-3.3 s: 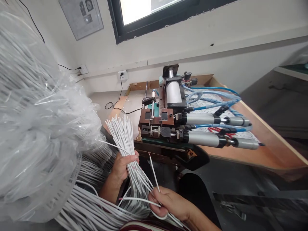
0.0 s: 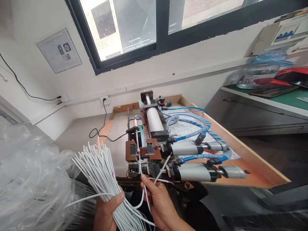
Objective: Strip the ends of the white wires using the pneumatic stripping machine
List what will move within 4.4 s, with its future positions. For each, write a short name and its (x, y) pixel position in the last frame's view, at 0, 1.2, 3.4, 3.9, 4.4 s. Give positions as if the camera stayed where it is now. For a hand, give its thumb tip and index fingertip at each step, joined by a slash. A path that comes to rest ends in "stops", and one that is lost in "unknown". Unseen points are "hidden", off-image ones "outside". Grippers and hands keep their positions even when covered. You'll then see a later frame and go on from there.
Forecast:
large bundle of white wires: (109, 192) (114, 197) hidden (115, 188) (113, 193)
small bunch of white wires: (151, 186) (153, 193) (155, 186) (155, 184) (154, 192)
left hand: (122, 194)/(117, 184) (129, 198)/(124, 193) unknown
right hand: (142, 175)/(144, 184) (143, 182)/(145, 194) (144, 178)/(144, 183) (144, 174)/(144, 180) (142, 186)/(141, 191)

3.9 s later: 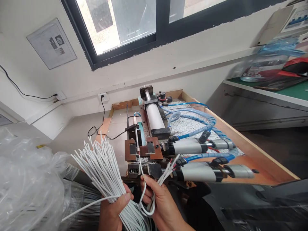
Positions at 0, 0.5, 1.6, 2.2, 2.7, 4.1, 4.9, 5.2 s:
large bundle of white wires: (114, 191) (111, 197) outside outside outside outside outside outside
small bunch of white wires: (156, 186) (154, 194) outside outside outside outside outside outside
left hand: (129, 194)/(126, 189) (129, 198)/(123, 190) outside outside outside outside outside outside
right hand: (144, 175)/(144, 182) (142, 189)/(141, 194) outside outside outside outside outside outside

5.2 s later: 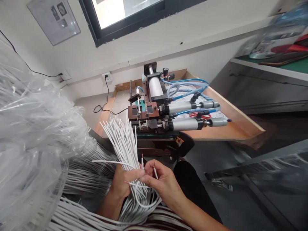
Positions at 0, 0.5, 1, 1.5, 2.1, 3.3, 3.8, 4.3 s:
large bundle of white wires: (130, 163) (132, 165) (136, 168) (134, 166) (136, 167) (137, 168) (135, 171) (130, 173)
small bunch of white wires: (153, 180) (156, 178) (157, 178) (156, 177) (158, 181) (157, 176) (159, 180) (153, 174)
left hand: (144, 172)/(141, 165) (146, 176)/(143, 167) (148, 181)/(145, 167) (147, 177)/(144, 167) (149, 179)/(147, 170) (149, 182)/(147, 171) (148, 184)/(143, 173) (145, 185)/(141, 179)
right hand: (141, 177)/(147, 173) (147, 166)/(149, 175) (150, 164)/(153, 172) (150, 163)/(150, 172) (152, 164)/(153, 172) (150, 165)/(150, 173) (158, 158)/(156, 166) (164, 152)/(163, 158)

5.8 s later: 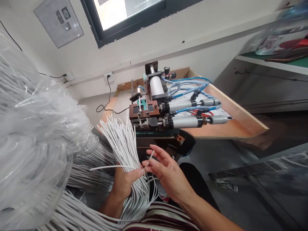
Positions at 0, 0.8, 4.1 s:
large bundle of white wires: (130, 164) (130, 166) (121, 140)
left hand: (145, 170)/(141, 162) (143, 175)/(141, 173) (130, 141)/(128, 140)
right hand: (152, 158)/(151, 147) (144, 163)/(143, 168) (142, 150)/(140, 155)

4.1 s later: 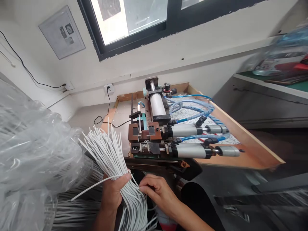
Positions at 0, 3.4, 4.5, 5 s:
large bundle of white wires: (118, 172) (123, 177) (121, 177) (120, 177)
small bunch of white wires: (140, 188) (147, 166) (148, 168) (152, 173)
left hand: (129, 174)/(127, 171) (136, 180)/(133, 178) (134, 179)/(131, 175) unknown
right hand: (143, 186)/(140, 191) (139, 157)/(136, 162) (141, 159)/(138, 164) (140, 167)/(139, 173)

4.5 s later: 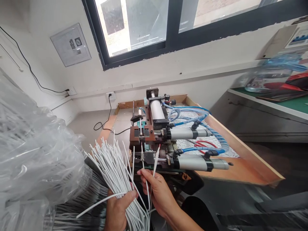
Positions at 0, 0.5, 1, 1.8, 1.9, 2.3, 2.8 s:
large bundle of white wires: (121, 189) (120, 188) (120, 188) (114, 187) (115, 186) (119, 191) (125, 193)
small bunch of white wires: (149, 180) (154, 185) (158, 192) (162, 204) (163, 210) (165, 219) (153, 223)
right hand: (142, 169)/(139, 175) (142, 178)/(141, 184) (142, 186)/(143, 199) (146, 201)/(149, 216) (147, 208)/(149, 222) (149, 218)/(151, 230) (150, 219)/(148, 222)

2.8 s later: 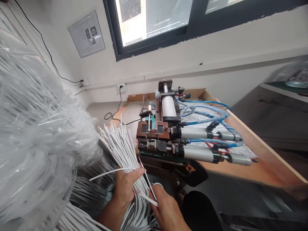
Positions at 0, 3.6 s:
right hand: (150, 193)/(148, 194) (157, 136)/(165, 138)

